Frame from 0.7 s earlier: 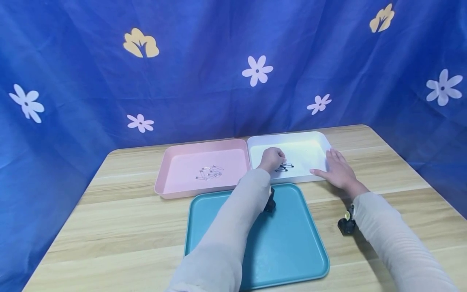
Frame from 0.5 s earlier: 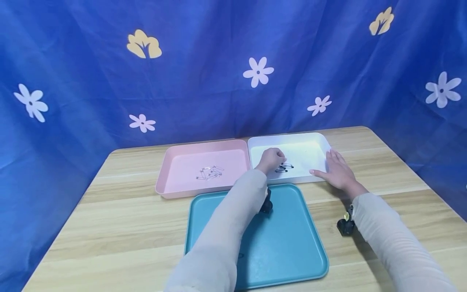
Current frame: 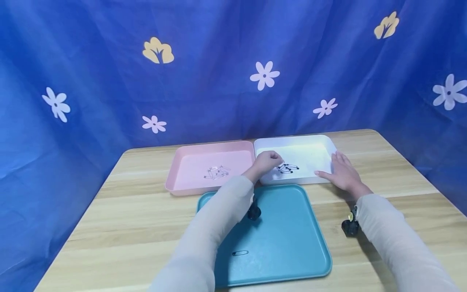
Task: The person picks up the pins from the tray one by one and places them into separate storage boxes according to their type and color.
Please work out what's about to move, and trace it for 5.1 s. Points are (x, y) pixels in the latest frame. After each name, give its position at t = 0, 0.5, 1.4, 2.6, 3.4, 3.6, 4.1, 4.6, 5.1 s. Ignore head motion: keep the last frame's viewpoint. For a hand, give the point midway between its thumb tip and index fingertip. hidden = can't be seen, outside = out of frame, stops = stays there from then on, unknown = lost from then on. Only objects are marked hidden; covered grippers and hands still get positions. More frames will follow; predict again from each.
black safety pin: (240, 253) (240, 253) (240, 253) (240, 253) (244, 244) (245, 231) (257, 199) (273, 179) (284, 165)
left hand: (271, 161) (263, 174) (239, 201) (225, 253) (226, 245) (228, 231) (240, 199) (257, 179) (270, 165)

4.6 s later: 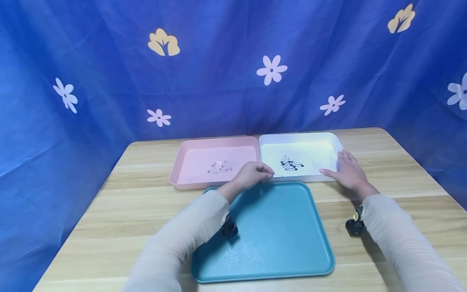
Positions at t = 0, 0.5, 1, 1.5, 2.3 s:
black safety pin: (277, 176) (289, 162) (293, 157) stops
left hand: (261, 175) (274, 161) (276, 158) stops

